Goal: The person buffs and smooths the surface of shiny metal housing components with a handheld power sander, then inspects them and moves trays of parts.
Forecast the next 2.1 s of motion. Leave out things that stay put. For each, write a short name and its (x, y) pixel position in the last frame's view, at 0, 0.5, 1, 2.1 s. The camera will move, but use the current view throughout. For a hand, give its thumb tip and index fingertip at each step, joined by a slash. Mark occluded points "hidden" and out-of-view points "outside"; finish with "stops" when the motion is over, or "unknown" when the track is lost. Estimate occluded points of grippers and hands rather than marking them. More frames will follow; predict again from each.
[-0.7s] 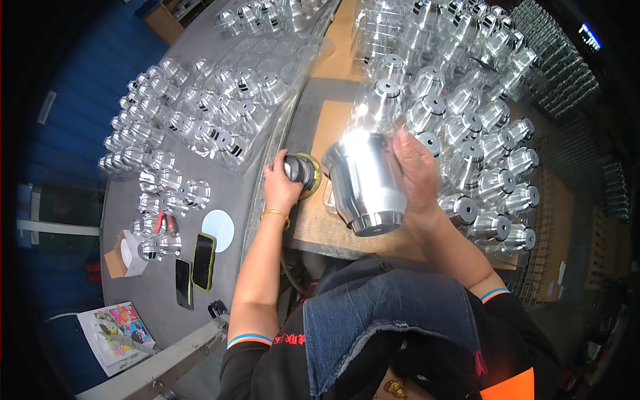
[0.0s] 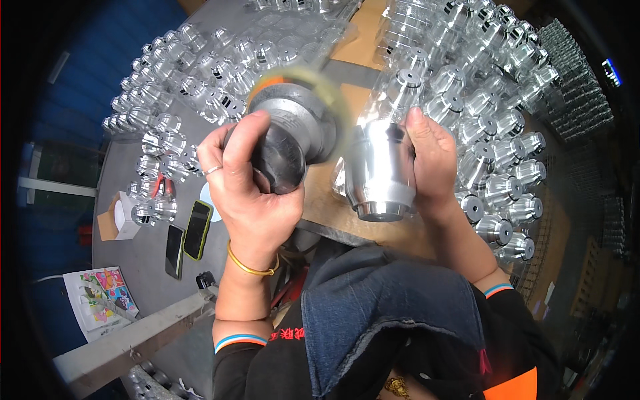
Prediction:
handheld power sander with yellow pad: (288, 130) (335, 124) (291, 125) (339, 118)
shiny metal housing: (379, 170) (370, 197) (386, 178) (380, 185)
left hand: (285, 165)/(264, 114) (316, 180)/(346, 124) (278, 173)/(270, 116) (320, 175)/(357, 119)
right hand: (415, 111)/(401, 140) (384, 126)/(369, 149) (428, 109)/(411, 130) (432, 106)/(374, 122)

